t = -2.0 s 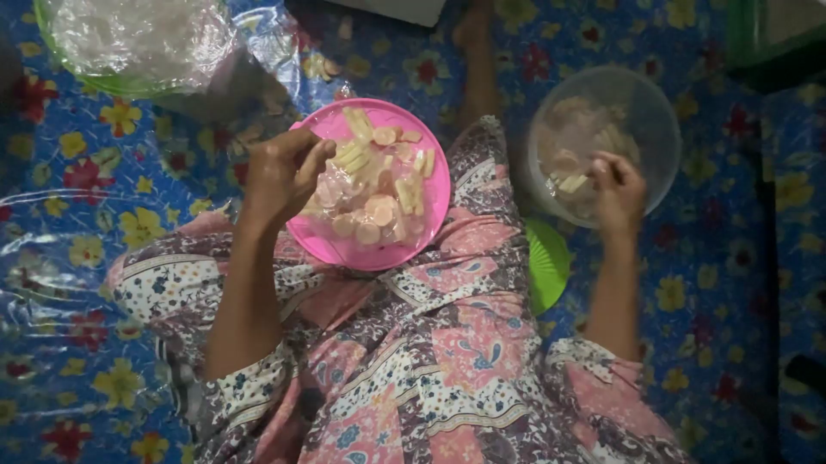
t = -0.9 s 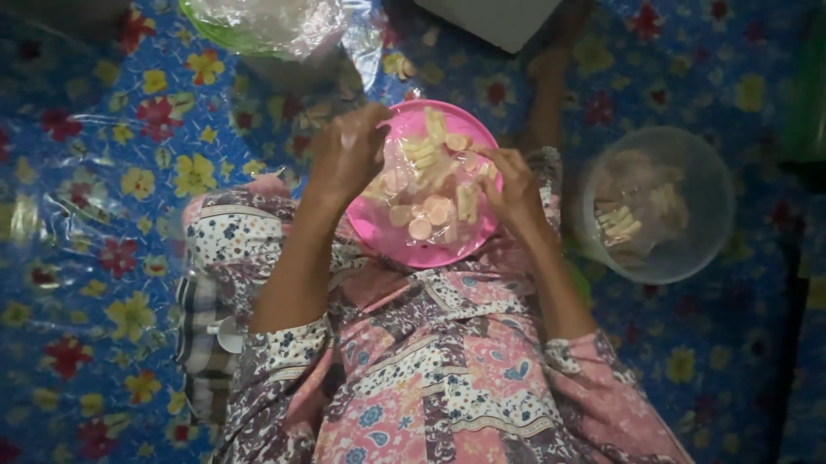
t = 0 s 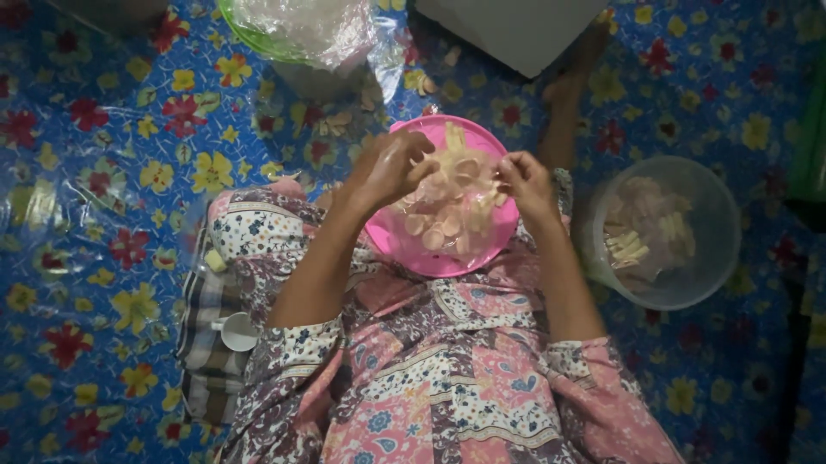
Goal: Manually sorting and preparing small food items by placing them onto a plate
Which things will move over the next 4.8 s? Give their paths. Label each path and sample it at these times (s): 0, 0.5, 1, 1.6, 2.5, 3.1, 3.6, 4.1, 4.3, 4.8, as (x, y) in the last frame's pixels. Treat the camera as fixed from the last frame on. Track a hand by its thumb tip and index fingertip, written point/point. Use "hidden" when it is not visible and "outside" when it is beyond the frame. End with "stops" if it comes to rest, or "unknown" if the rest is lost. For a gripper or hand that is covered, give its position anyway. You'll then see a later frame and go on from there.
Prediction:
small clear packet of round crackers: (475, 187) (468, 190) (466, 186) (468, 181) (482, 164) (495, 148) (502, 148) (498, 151) (494, 144) (482, 144)
left hand: (434, 165)/(433, 148) (437, 186)/(451, 156) (446, 174)/(450, 170) (431, 194)/(442, 175) (467, 164)/(469, 157) (489, 169)/(495, 115) (493, 154)/(497, 111) (498, 149)/(506, 133) (501, 172)/(509, 135) (485, 163)/(494, 127)
right hand: (502, 162)/(500, 163) (489, 177)/(486, 176) (487, 180)/(486, 179) (499, 175)/(500, 174) (494, 182)/(518, 148) (527, 158)/(541, 135) (525, 170)/(542, 145) (525, 165)/(540, 147) (521, 159)/(534, 137) (516, 154)/(529, 122)

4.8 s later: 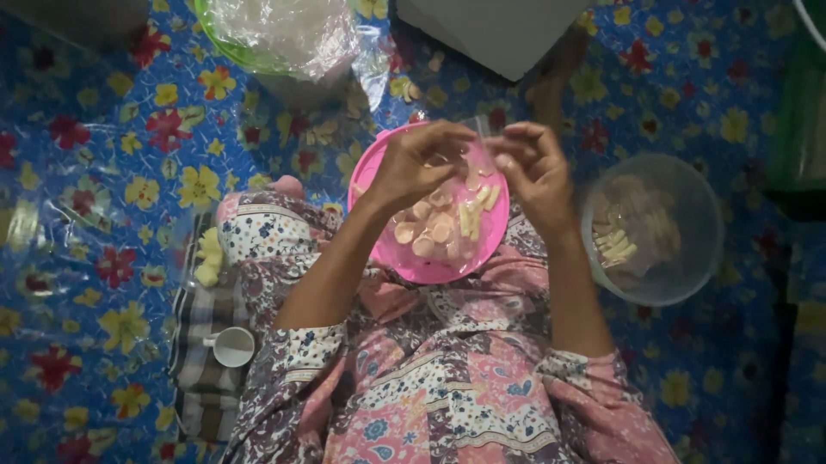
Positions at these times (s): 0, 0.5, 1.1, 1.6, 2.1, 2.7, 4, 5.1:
small clear packet of round crackers: (465, 151) (435, 137) (447, 159) (474, 173) (475, 169) (469, 152) (467, 164) (462, 173)
small handheld stapler: hidden (406, 150) (418, 154) (442, 165) (453, 164) (450, 148) (439, 157) (434, 167)
left hand: (468, 170)/(475, 133) (435, 158)/(435, 119) (440, 167)/(449, 131) (455, 182)/(471, 149) (467, 186)/(484, 146) (474, 169)/(489, 129) (462, 176)/(477, 138) (456, 191)/(476, 149)
right hand: (498, 159)/(510, 127) (461, 181)/(459, 156) (474, 167)/(482, 160) (490, 171)/(494, 157) (490, 170)/(492, 152) (490, 155)/(496, 144) (489, 166)/(494, 154) (482, 169)/(485, 157)

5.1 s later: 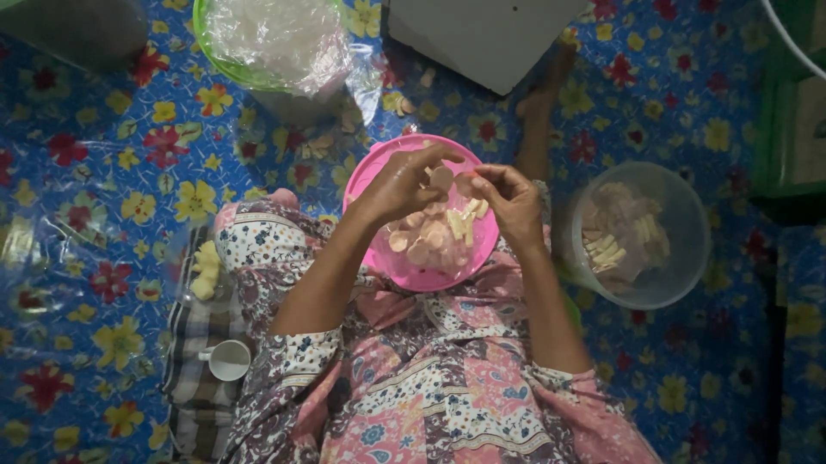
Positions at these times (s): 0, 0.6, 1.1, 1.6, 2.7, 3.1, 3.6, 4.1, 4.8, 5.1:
small clear packet of round crackers: (454, 182) (468, 180) (472, 185) (460, 191) (459, 199) (460, 194) (462, 195) (453, 198) (456, 194) (465, 194)
left hand: (449, 200)/(467, 158) (469, 203)/(481, 146) (481, 184)/(482, 163) (459, 148)/(467, 148) (465, 182)/(460, 176) (465, 172)/(459, 167) (467, 183)/(463, 178) (450, 183)/(440, 184) (455, 184)/(447, 179) (472, 176)/(459, 178)
right hand: (473, 178)/(476, 166) (476, 183)/(484, 163) (484, 174)/(487, 173) (489, 179)/(498, 168) (493, 169)/(492, 176) (491, 172)/(486, 167) (472, 180)/(476, 178) (464, 185)/(471, 187) (467, 187)/(471, 180) (482, 178)/(485, 180)

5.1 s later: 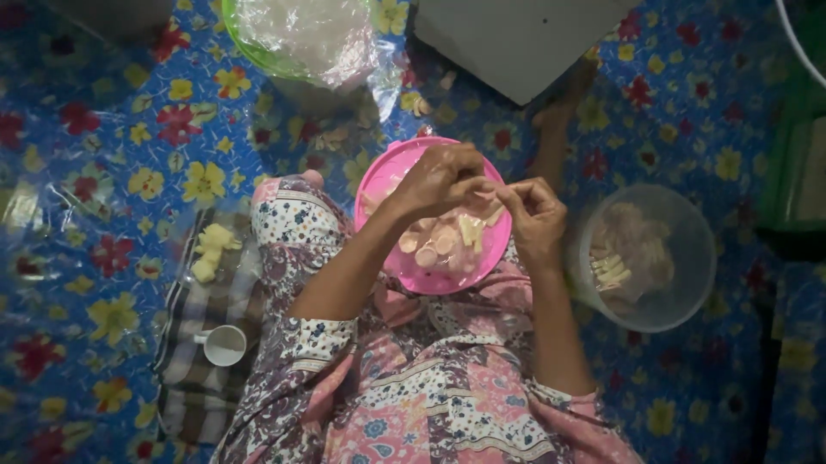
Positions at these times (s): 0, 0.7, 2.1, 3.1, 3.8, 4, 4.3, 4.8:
small clear packet of round crackers: (481, 202) (490, 202) (540, 209) hidden hidden hidden hidden hidden
small clear packet of round crackers: hidden hidden hidden hidden hidden (426, 200) (430, 206) (461, 193)
left hand: (491, 185)/(477, 186) (506, 198)/(500, 188) (469, 181)/(460, 167) (444, 148)/(436, 149) (408, 150)/(408, 142) (409, 154)/(409, 147) (414, 156)/(413, 148) (452, 184)/(456, 168)
right hand: (499, 187)/(502, 190) (509, 193)/(511, 200) (570, 218)/(568, 217) (586, 225)/(589, 214) (448, 202)/(449, 179) (436, 209)/(432, 182) (442, 205)/(445, 194) (483, 187)/(485, 187)

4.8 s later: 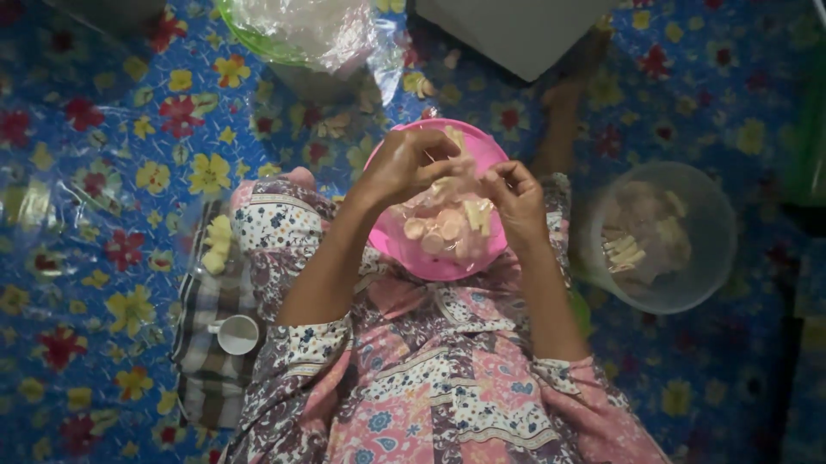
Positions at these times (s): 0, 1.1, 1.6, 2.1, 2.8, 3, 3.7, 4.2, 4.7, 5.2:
small clear packet of round crackers: (466, 179) (478, 187) (477, 195) (479, 191) (470, 190) (478, 180) (470, 162) (470, 163) (487, 185) (661, 214)
left hand: (456, 171)/(460, 154) (481, 175)/(487, 171) (479, 178)/(480, 177) (474, 172)/(464, 172) (465, 174)/(460, 167) (478, 180)/(470, 166) (465, 147)/(459, 149) (467, 143)/(451, 151) (460, 119)/(451, 135) (436, 136)/(420, 148)
right hand: (489, 172)/(491, 172) (491, 179)/(494, 175) (488, 180)/(496, 180) (500, 179)/(505, 184) (485, 185)/(487, 181) (499, 174)/(501, 177) (488, 152)/(488, 165) (494, 156)/(494, 171) (517, 178)/(519, 184) (699, 226)/(705, 220)

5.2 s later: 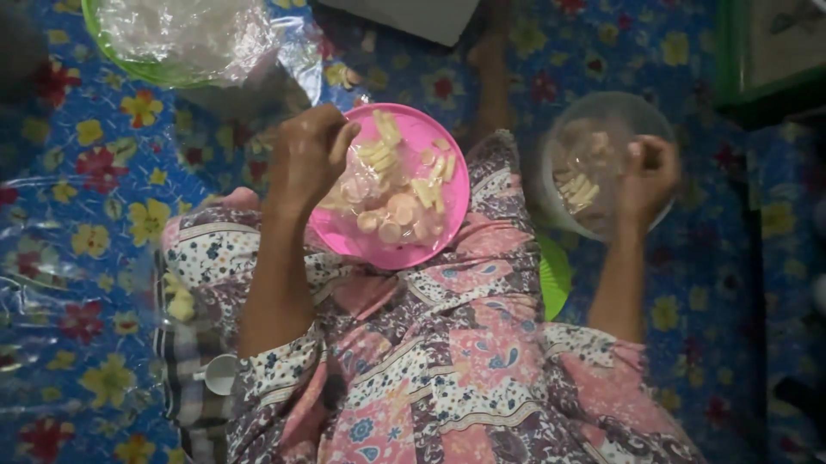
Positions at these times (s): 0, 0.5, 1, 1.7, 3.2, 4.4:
left hand: (353, 125)/(340, 141) (352, 130)/(339, 142) (327, 122)/(335, 73) (355, 91)/(333, 76) (351, 128)/(353, 141) (393, 217)/(395, 201)
right hand: (636, 148)/(639, 141) (566, 178)/(569, 160) (440, 183)/(433, 169) (489, 225)/(509, 186) (417, 235)/(427, 196) (432, 224)/(424, 178)

